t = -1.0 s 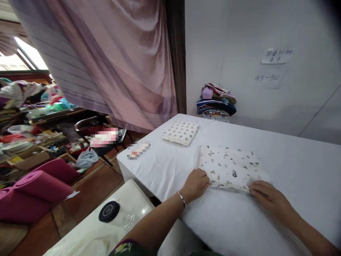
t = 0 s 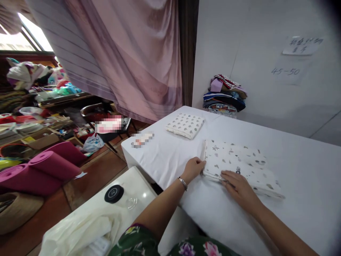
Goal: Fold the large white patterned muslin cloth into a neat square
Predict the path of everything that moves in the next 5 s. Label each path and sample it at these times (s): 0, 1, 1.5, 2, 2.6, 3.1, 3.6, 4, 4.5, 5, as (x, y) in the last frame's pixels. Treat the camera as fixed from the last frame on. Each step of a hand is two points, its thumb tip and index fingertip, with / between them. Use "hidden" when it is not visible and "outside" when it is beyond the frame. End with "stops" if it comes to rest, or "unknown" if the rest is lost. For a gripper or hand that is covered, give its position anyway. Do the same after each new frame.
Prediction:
left hand: (205, 162)/(202, 167) (203, 174)/(202, 175) (205, 172)/(206, 175) (207, 169)/(207, 176) (207, 166)/(207, 173) (213, 155)/(209, 157) (208, 148)/(206, 151) (207, 147)/(205, 146) (207, 148)/(205, 147) (217, 146)/(213, 138)
right hand: (224, 183)/(219, 177) (212, 172)/(212, 178) (207, 176)/(208, 174) (211, 172)/(210, 173) (210, 175)/(208, 176) (209, 176)/(203, 173) (209, 176)/(202, 172) (210, 177)/(203, 174) (251, 160)/(255, 154) (251, 164)/(252, 157)

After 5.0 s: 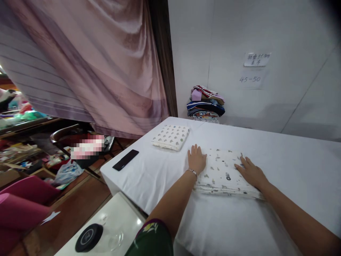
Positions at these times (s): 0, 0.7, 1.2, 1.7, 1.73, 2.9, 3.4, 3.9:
left hand: (204, 155)/(199, 147) (204, 157)/(199, 150) (196, 157)/(194, 153) (192, 182)/(192, 188) (192, 182)/(192, 188) (194, 186)/(195, 188) stops
right hand: (238, 167)/(238, 160) (227, 160)/(229, 153) (215, 172)/(211, 170) (202, 183)/(200, 185) (203, 184)/(200, 185) (198, 189)/(196, 186) (201, 188)/(198, 190) (199, 185)/(197, 187)

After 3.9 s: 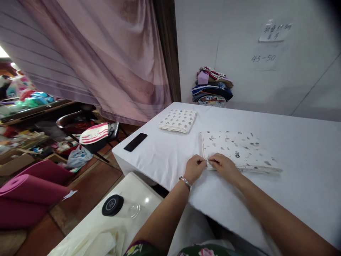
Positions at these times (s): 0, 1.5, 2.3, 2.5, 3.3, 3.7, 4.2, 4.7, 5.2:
left hand: (204, 162)/(206, 165) (207, 164)/(207, 164) (206, 164)/(206, 165) (207, 164)/(206, 165) (205, 155)/(204, 157) (207, 154)/(207, 150) stops
right hand: (211, 162)/(208, 163) (212, 163)/(210, 163) (211, 167)/(208, 165) (210, 165)/(209, 164) (210, 165)/(207, 165) (215, 168)/(208, 163) (288, 177)/(280, 169) (277, 169)/(272, 161) (277, 169)/(273, 160)

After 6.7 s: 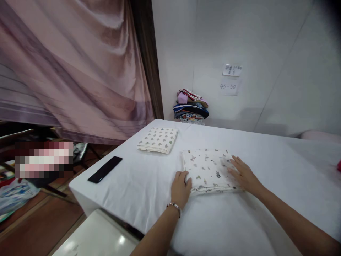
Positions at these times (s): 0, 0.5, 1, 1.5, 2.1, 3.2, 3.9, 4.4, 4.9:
white muslin cloth with small animal print: (212, 169) (214, 171) (212, 169) (213, 168) (212, 170) (229, 175) (231, 173) stops
left hand: (189, 180)/(189, 174) (189, 181)/(190, 174) (189, 182)/(191, 175) (190, 183)/(192, 175) (189, 182)/(191, 176) (223, 200)/(210, 182) (193, 170)/(194, 161) (192, 166)/(195, 163) (193, 168)/(198, 161)
right hand: (228, 169)/(228, 160) (223, 163)/(224, 156) (187, 161)/(186, 153) (182, 162)/(183, 154) (197, 161)/(197, 154) unknown

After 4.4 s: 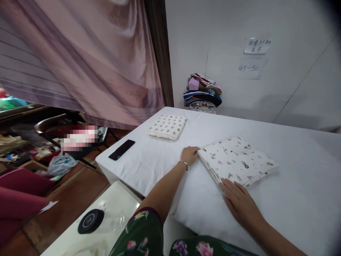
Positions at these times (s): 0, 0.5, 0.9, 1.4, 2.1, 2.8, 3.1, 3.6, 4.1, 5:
white muslin cloth with small animal print: (236, 162) (237, 162) (236, 162) (238, 161) (235, 160) (234, 162) (232, 161) (231, 161) (229, 161) (246, 172)
left hand: (198, 153)/(201, 150) (198, 154)/(204, 149) (197, 152)/(203, 150) (210, 161)/(213, 153) (213, 168)/(215, 158) unknown
right hand: (226, 196)/(219, 184) (226, 197)/(219, 184) (226, 195)/(218, 183) (225, 194)/(218, 183) (226, 194)/(218, 182) (233, 195)/(230, 177) (236, 196)/(233, 178) (254, 178)/(250, 166) (273, 171)/(266, 160) (280, 171)/(281, 175)

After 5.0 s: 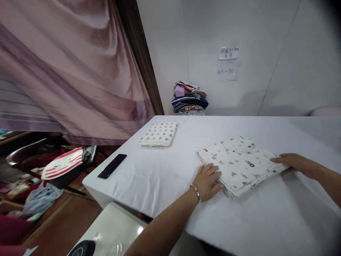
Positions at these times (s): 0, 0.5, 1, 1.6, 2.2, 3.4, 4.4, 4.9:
left hand: (223, 187)/(223, 174) (199, 155)/(200, 149) (199, 154)/(201, 150) (209, 165)/(208, 170) (210, 165)/(209, 170) (209, 165)/(209, 167) (206, 160)/(208, 161) (203, 156)/(205, 158)
right hand: (271, 157)/(273, 162) (224, 169)/(220, 164) (216, 175)/(214, 171) (214, 165)/(214, 168) stops

